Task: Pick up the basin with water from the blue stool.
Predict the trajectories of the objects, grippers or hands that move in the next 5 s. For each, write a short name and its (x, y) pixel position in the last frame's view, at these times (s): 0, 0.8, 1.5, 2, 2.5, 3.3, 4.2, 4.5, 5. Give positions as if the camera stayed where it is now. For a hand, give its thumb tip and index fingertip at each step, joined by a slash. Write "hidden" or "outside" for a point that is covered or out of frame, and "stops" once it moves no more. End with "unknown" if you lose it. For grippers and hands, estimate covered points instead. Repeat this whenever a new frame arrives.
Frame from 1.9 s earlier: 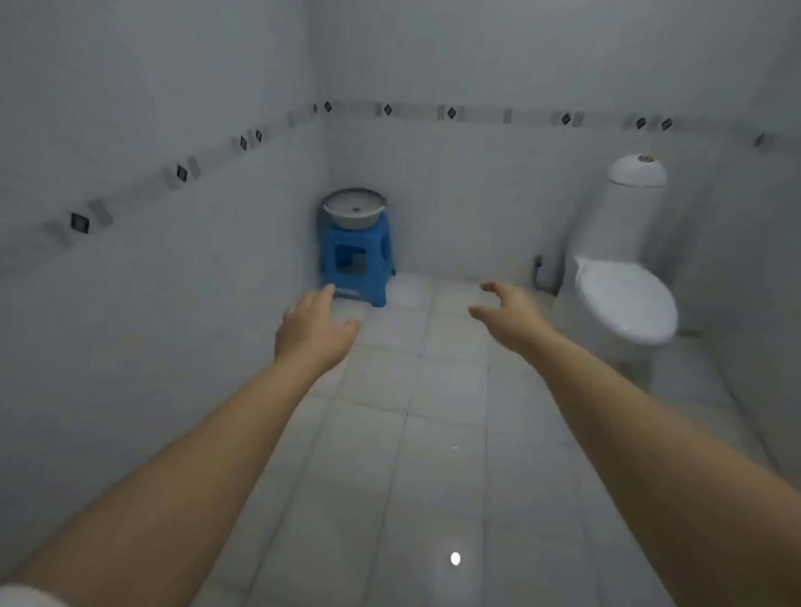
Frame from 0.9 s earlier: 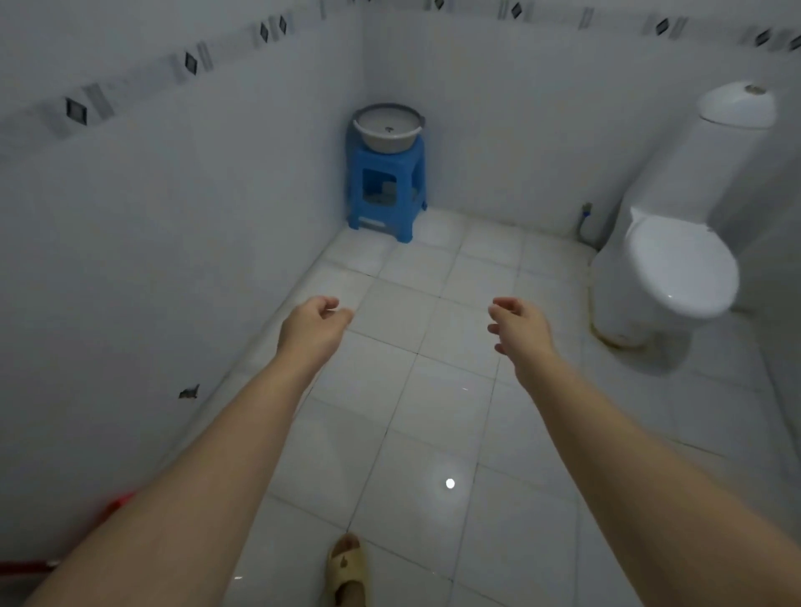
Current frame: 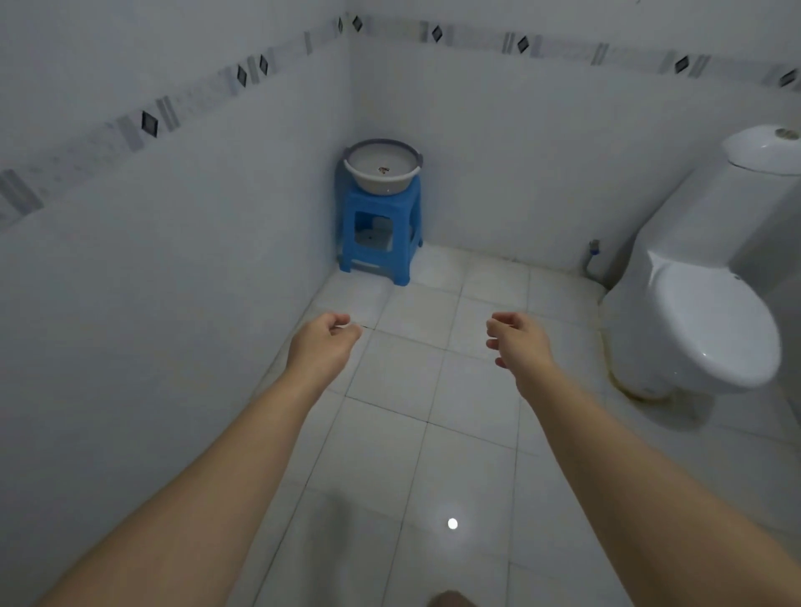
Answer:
left hand: (354, 324)/(348, 317) (377, 211)/(372, 214) (370, 146)/(367, 152) (374, 123)/(375, 127) (375, 107)/(377, 112) (366, 117)/(368, 117) (353, 150)/(351, 158) (344, 158)/(348, 159) (350, 150)/(353, 149)
right hand: (491, 321)/(491, 315) (463, 205)/(461, 206) (438, 159)/(437, 160) (432, 129)/(430, 129) (424, 120)/(422, 126) (421, 129)/(422, 137) (422, 154)/(418, 165) stops

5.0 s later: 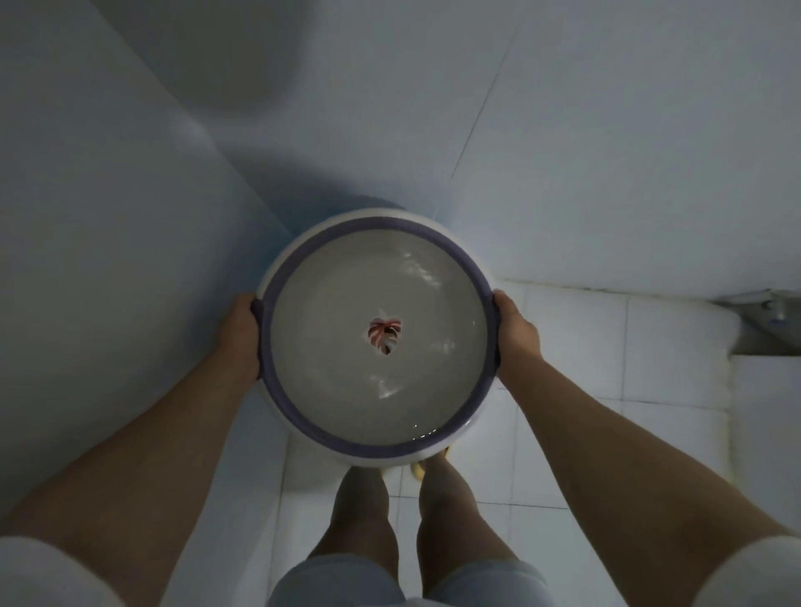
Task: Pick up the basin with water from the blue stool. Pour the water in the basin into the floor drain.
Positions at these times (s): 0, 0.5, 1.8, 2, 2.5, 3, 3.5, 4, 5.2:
white basin with purple rim: (379, 337) (458, 359) outside outside outside outside outside outside outside
left hand: (255, 302)/(263, 313) (339, 249)/(346, 270) outside outside outside outside outside outside outside
right hand: (492, 293)/(482, 319) (619, 353)/(587, 366) outside outside outside outside outside outside outside

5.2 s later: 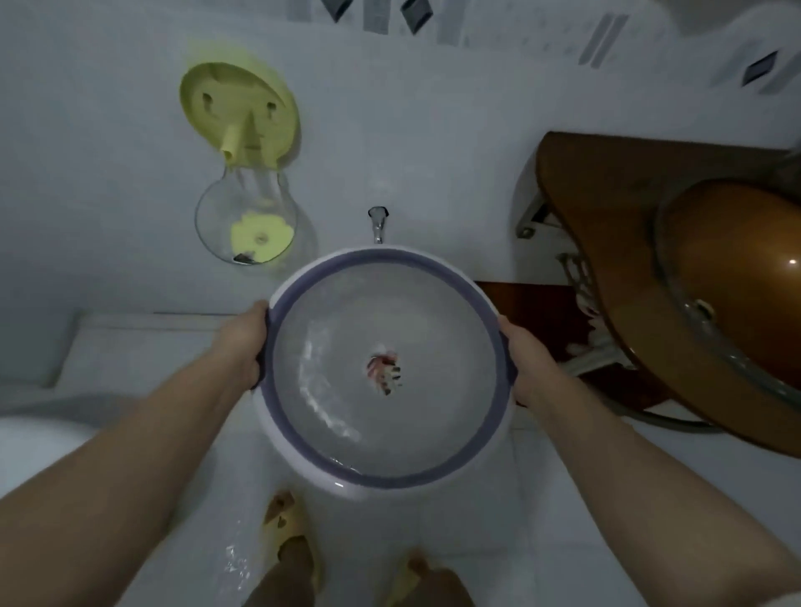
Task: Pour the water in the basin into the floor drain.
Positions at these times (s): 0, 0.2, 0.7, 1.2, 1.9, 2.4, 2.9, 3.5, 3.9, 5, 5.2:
white basin with purple rim: (384, 369) (375, 355) (377, 361) (374, 375) (390, 393) stops
left hand: (264, 302)/(281, 319) (268, 290)/(282, 306) (292, 324)/(305, 337) (308, 355)/(318, 365) (334, 380)/(342, 388) (338, 381)/(345, 388) stops
right hand: (495, 317)/(473, 330) (473, 313)/(454, 326) (446, 318)/(439, 333) (427, 336)/(421, 348) (436, 358)/(429, 368) (437, 363)/(434, 370) (437, 361)/(435, 368) (440, 360)/(436, 367) stops

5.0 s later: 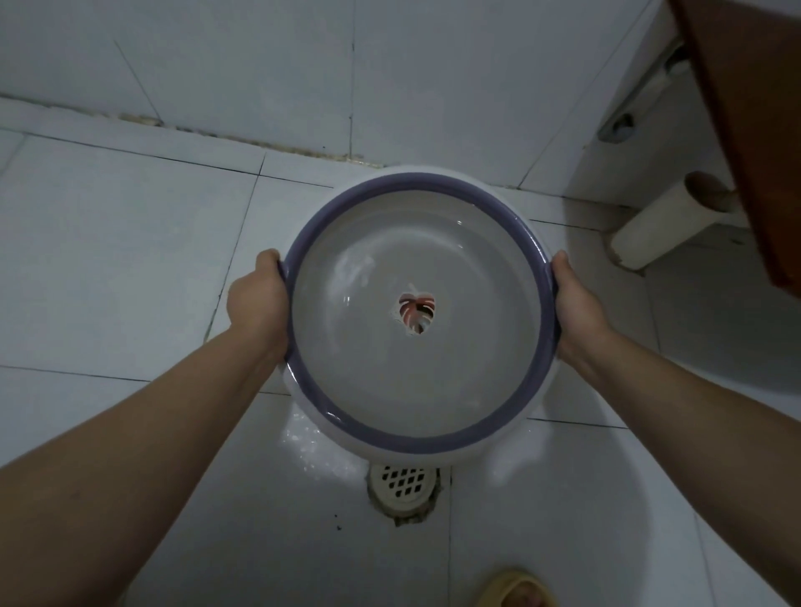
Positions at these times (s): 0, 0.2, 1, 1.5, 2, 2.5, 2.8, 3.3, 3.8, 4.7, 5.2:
white basin with purple rim: (418, 314) (420, 315) (425, 312) (423, 307) (424, 302) (424, 298) (424, 299) (426, 301) (427, 303) stops
left hand: (274, 260)/(286, 283) (276, 261)/(282, 286) (282, 258)/(293, 283) (281, 257)/(291, 279) (279, 250)/(289, 274) (279, 243)/(291, 267) (280, 243)/(295, 265) (281, 242)/(296, 269) (283, 246)/(297, 269) (287, 245)/(296, 269) (291, 244)/(304, 269)
right hand: (554, 248)/(527, 277) (555, 250)/(528, 278) (558, 249)/(530, 275) (558, 243)/(530, 268) (557, 241)/(529, 264) (562, 236)/(530, 263) (562, 243)/(532, 268) (567, 246)/(535, 270) (571, 249)/(535, 275) (579, 261)/(542, 280) (580, 264)/(548, 286)

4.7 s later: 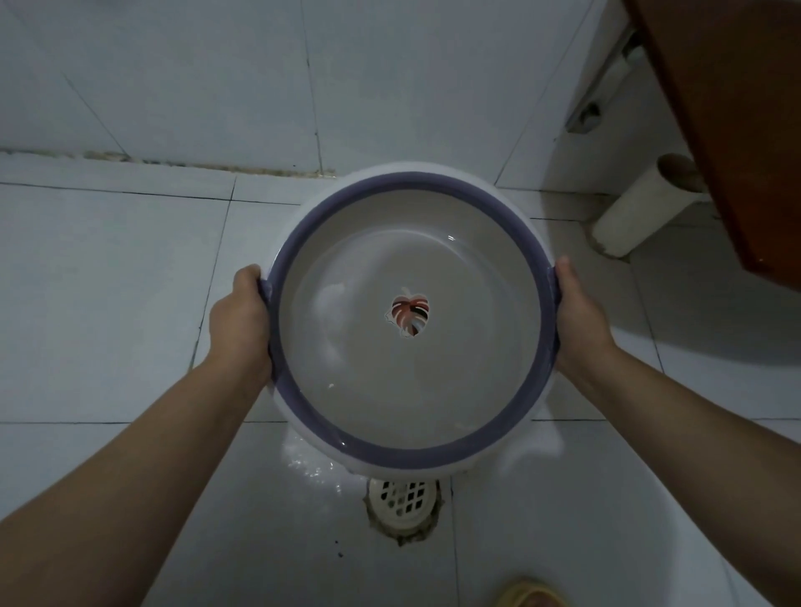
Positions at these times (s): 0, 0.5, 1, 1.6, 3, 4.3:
left hand: (258, 273)/(269, 296) (261, 271)/(276, 295) (259, 274)/(274, 296) (259, 274)/(277, 293) (255, 277)/(279, 304) (251, 261)/(282, 282)
right hand: (558, 258)/(523, 280) (559, 260)/(529, 285) (561, 263)/(531, 288) (560, 266)/(532, 293) (566, 268)/(539, 298) (569, 259)/(542, 287)

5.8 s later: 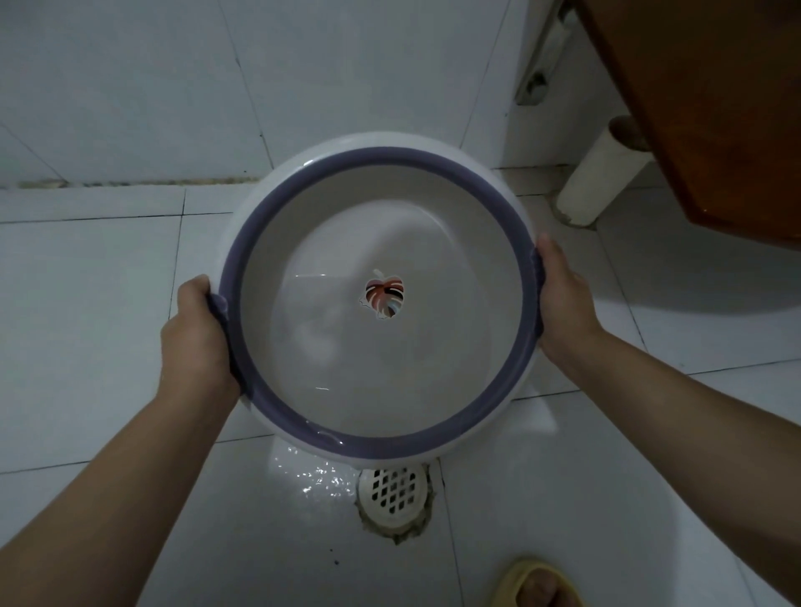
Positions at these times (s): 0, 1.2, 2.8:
left hand: (201, 279)/(233, 302) (201, 286)/(225, 304) (194, 299)/(237, 310)
right hand: (540, 236)/(516, 264) (565, 252)/(531, 277) (568, 265)/(535, 291)

